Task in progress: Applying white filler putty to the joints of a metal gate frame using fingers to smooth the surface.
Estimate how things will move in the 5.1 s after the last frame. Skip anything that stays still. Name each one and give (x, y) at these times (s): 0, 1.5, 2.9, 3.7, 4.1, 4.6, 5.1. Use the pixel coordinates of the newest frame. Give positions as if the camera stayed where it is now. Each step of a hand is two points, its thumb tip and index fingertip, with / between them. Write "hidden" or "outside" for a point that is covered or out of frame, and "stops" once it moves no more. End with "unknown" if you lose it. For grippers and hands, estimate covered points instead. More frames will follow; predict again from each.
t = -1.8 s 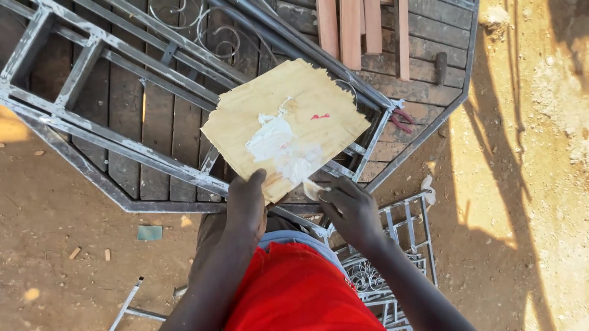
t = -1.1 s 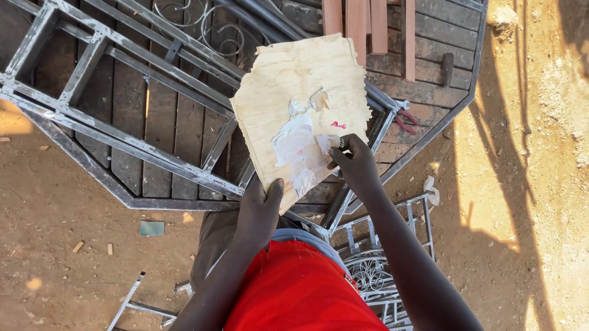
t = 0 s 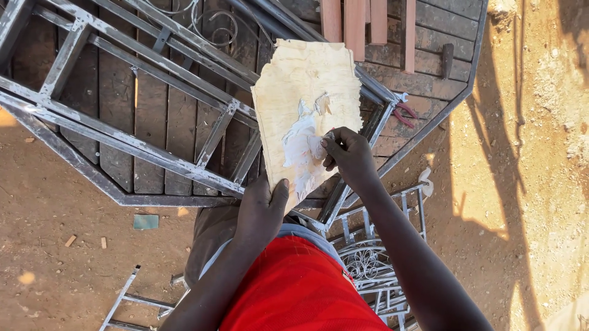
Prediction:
plywood mixing board with putty: (306, 115) (302, 90) (308, 103) (290, 117) (277, 105) (279, 109) (269, 106)
small putty scraper: (319, 146) (338, 123) (307, 137) (324, 160) (317, 175) (305, 174) (313, 170)
left hand: (286, 175)/(288, 189) (278, 161)/(286, 171) (284, 175)/(291, 188) (266, 169)/(262, 161) (260, 159)/(255, 148) (264, 167)/(258, 157) (259, 161)/(256, 149)
right hand: (326, 141)/(324, 143) (350, 120)/(346, 121) (315, 128)/(312, 131) (332, 163)/(328, 163) (329, 174)/(324, 170) (308, 171)/(308, 168) (320, 170)/(319, 169)

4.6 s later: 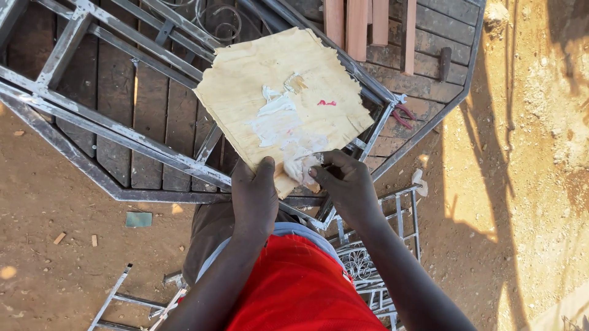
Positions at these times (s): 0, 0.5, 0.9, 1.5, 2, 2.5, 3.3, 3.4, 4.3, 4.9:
plywood mixing board with putty: (283, 106) (274, 102) (279, 104) (286, 113) (283, 107) (275, 114) (268, 105) (267, 102) (266, 108) (257, 86)
small putty scraper: (308, 171) (318, 165) (321, 159) (327, 156) (311, 171) (300, 171) (318, 156) (288, 172) (309, 178) (342, 117)
left hand: (267, 163)/(261, 153) (263, 156)/(260, 145) (267, 158)/(264, 145) (274, 161)/(266, 146) (267, 164)/(264, 152) (261, 167)/(250, 160) (255, 163)/(253, 150) (252, 168)/(252, 157) (245, 163)/(238, 147) (233, 167)/(232, 147)
right hand: (311, 167)/(311, 165) (325, 166)/(324, 165) (328, 161)/(327, 158) (331, 155)/(333, 160) (309, 168)/(308, 167) (299, 182)/(297, 183) (321, 163)/(317, 158) (299, 178)/(291, 176) (314, 177)/(317, 178) (353, 125)/(352, 126)

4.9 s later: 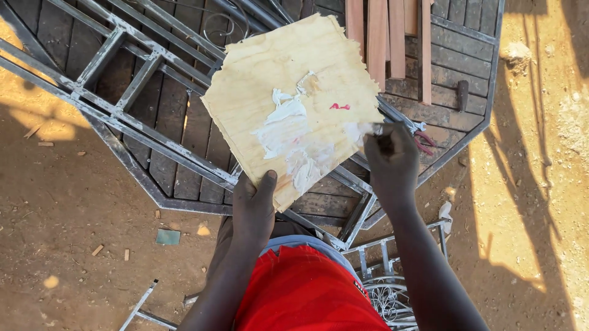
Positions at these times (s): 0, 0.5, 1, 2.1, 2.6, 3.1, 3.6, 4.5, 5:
plywood mixing board with putty: (291, 106) (297, 103) (282, 101) (271, 112) (267, 122) (268, 128) (280, 127) (265, 122) (263, 115)
small putty scraper: (363, 131) (359, 112) (336, 147) (299, 173) (304, 178) (303, 189) (288, 206) (292, 194) (293, 177)
left hand: (268, 173)/(267, 157) (277, 176)/(284, 167) (259, 172)/(259, 158) (255, 170)/(255, 158) (254, 178)/(247, 166) (255, 182)/(247, 172) (257, 186)/(253, 175) (243, 180)/(238, 172) (244, 166)/(234, 161)
right hand: (373, 139)/(372, 139) (367, 117)/(371, 118) (347, 149)/(350, 150) (310, 170)/(310, 167) (307, 182)/(310, 174) (308, 191)/(315, 192) (289, 210)/(287, 209) (298, 195)/(298, 191) (303, 180)/(302, 176)

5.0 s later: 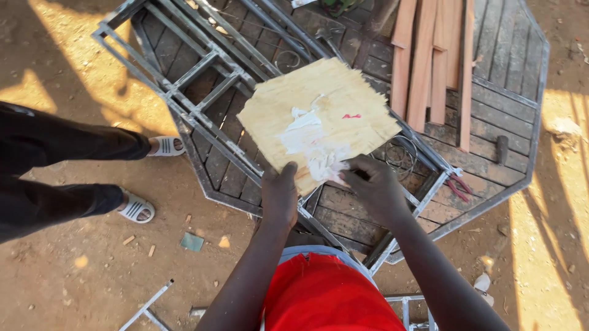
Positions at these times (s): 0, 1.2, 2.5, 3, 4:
plywood mixing board with putty: (318, 122) (304, 121) (307, 126) (304, 117) (307, 108)
small putty scraper: (337, 172) (346, 154) (322, 168) (337, 162) (327, 155)
left hand: (294, 160)/(284, 159) (288, 170)/(280, 166) (287, 172)/(281, 166) (284, 166)/(279, 164) (286, 158)/(278, 154)
right hand: (346, 175)/(344, 173) (358, 158)/(356, 154) (329, 170)/(324, 168) (347, 170)/(345, 159) (333, 158)/(333, 165)

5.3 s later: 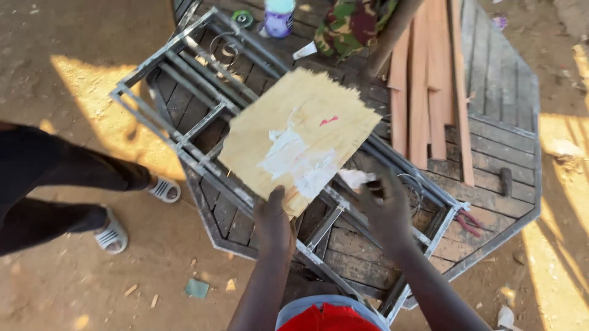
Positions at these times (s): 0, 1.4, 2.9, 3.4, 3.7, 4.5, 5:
plywood mixing board with putty: (298, 139) (276, 149) (299, 155) (314, 151) (314, 149) (315, 157) (315, 152)
small putty scraper: (355, 179) (321, 210) (323, 197) (347, 183) (333, 211) (356, 191) (333, 210)
left hand: (281, 184)/(260, 194) (267, 208)/(260, 202) (287, 206)/(279, 197) (295, 203)/(283, 196) (295, 197)/(286, 187) (302, 203)/(290, 189) (300, 204)/(292, 193)
right hand: (366, 181)/(365, 169) (330, 212)/(327, 213) (328, 191)/(333, 188) (354, 180)/(357, 183) (331, 214)/(336, 219) (359, 192)/(364, 191) (336, 215)/(336, 220)

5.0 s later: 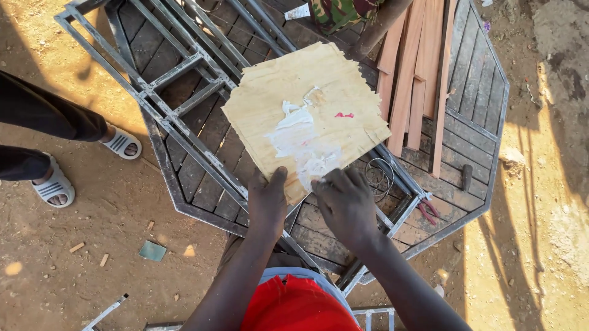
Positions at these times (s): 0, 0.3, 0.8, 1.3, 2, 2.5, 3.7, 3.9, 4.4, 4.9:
plywood mixing board with putty: (305, 118) (302, 129) (301, 116) (301, 123) (294, 112) (283, 105) (284, 108) (289, 111) (289, 114) (269, 120)
small putty scraper: (316, 181) (316, 198) (332, 181) (339, 175) (343, 183) (312, 197) (349, 145) (339, 157) (307, 167) (322, 212)
left hand: (280, 171)/(273, 158) (275, 171)/(267, 161) (276, 170)/(266, 154) (278, 177)/(267, 167) (272, 169)/(264, 162) (264, 166)/(255, 159) (259, 170)/(253, 164) (264, 169)/(259, 165) (265, 163)/(259, 162) (243, 174)/(245, 172)
right hand: (318, 187)/(317, 191) (320, 201)/(321, 208) (333, 180)/(336, 184) (342, 179)/(341, 185) (340, 186)/(344, 191) (318, 203)/(319, 201) (359, 160)/(361, 157) (343, 156)/(340, 157) (320, 175)/(318, 183) (328, 222)/(329, 226)

